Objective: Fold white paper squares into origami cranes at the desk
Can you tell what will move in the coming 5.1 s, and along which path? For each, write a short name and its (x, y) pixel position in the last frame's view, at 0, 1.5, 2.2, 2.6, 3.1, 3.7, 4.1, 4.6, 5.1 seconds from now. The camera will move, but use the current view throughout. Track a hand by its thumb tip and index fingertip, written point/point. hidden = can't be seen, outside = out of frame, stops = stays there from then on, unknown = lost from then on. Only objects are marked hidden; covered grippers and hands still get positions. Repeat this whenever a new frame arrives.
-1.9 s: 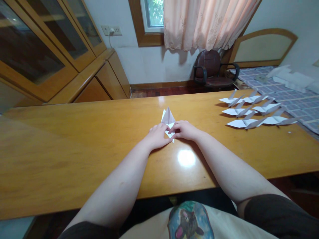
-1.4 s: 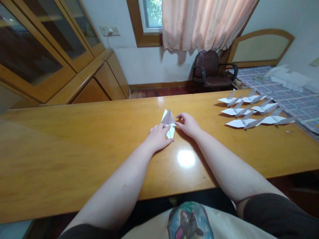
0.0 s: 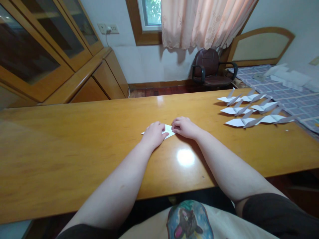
right hand: (173, 130)/(173, 130) (175, 133)/(179, 132) (181, 127)/(183, 127) (178, 129)/(179, 128) (182, 132)/(178, 127) (167, 136)/(171, 128) (165, 137)/(170, 128) (175, 134)/(176, 126) (184, 132)/(181, 124)

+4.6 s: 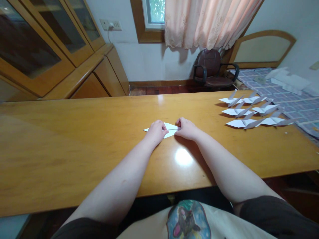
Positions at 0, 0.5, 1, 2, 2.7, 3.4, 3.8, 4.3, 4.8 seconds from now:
partly folded white origami paper: (167, 130) (168, 130) (168, 130) (167, 124) (170, 129) (172, 130) stops
left hand: (167, 131)/(166, 131) (168, 131)/(166, 131) (168, 132)/(166, 131) (171, 134)/(166, 125) (167, 132)/(167, 129) (164, 137)/(163, 137) (163, 139)/(163, 137) (164, 139)/(163, 137) (160, 140)/(163, 137)
right hand: (176, 133)/(177, 126) (185, 131)/(182, 124) (179, 125)/(176, 125) (176, 127)/(168, 123) (174, 134)/(173, 129) (171, 133)/(174, 132) stops

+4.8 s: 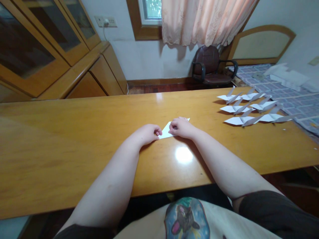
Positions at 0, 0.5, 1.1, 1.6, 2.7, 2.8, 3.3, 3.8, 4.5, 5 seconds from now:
left hand: (157, 139)/(161, 136) (158, 137)/(161, 135) (162, 136)/(161, 136) (165, 138)/(162, 136) (162, 138)/(161, 136) (161, 138)/(161, 136) (162, 139)/(161, 135) (161, 139)/(161, 135) (165, 134)/(161, 134) (162, 136)/(160, 135)
right hand: (169, 132)/(172, 131) (169, 132)/(172, 131) (169, 132)/(172, 131) (169, 132)/(172, 131) (170, 132)/(172, 131) (169, 133)/(172, 130) (165, 138)/(169, 129) (175, 136)/(175, 120) (166, 131)/(160, 125) (166, 132)/(160, 124)

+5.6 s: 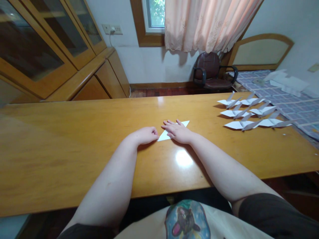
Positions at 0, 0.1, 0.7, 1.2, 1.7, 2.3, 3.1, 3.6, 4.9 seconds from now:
partly folded white origami paper: (172, 131) (171, 131) (172, 132) (176, 129) (178, 129) stops
left hand: (157, 138)/(157, 137) (160, 136)/(158, 137) (162, 140)/(160, 136) (161, 130)/(160, 127) (159, 128)/(161, 128) (156, 129)/(158, 128) (158, 130)/(159, 130) (159, 128)/(159, 129) (159, 128)/(161, 128)
right hand: (168, 134)/(161, 127) (167, 135)/(161, 127) (175, 137)/(167, 127) (173, 130)/(171, 126) (171, 130)/(166, 124) (171, 131)/(164, 126) stops

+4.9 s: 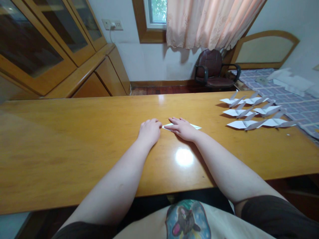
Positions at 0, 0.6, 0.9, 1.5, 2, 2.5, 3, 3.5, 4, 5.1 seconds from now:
partly folded white origami paper: (180, 127) (180, 128) (180, 128) (180, 128) (174, 125) stops
left hand: (160, 127)/(162, 127) (161, 126)/(162, 127) (159, 125)/(159, 126) (177, 140)/(170, 125) (170, 135)/(157, 123) (172, 131)/(170, 120) (172, 130)/(172, 130) (170, 127)/(169, 128) stops
right hand: (171, 130)/(165, 127) (172, 130)/(166, 123) (172, 130)/(166, 124) (179, 123)/(179, 115) (175, 130)/(171, 123) (173, 131)/(168, 119) (176, 128)/(174, 128) (175, 125)/(177, 127) stops

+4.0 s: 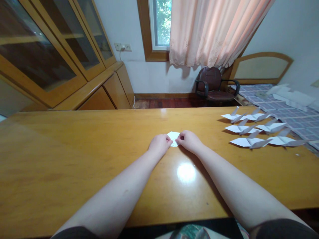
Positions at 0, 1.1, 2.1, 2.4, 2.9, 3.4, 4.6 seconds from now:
left hand: (171, 142)/(170, 143) (171, 140)/(171, 141) (184, 159)/(175, 144) (180, 156)/(169, 148) (180, 156)/(170, 148) (179, 153)/(172, 144) (176, 150)/(175, 143)
right hand: (177, 140)/(180, 142) (177, 139)/(179, 142) (177, 139)/(179, 142) (176, 140)/(180, 142) (177, 142)/(181, 141) (186, 141)/(190, 140) (186, 136)/(186, 135)

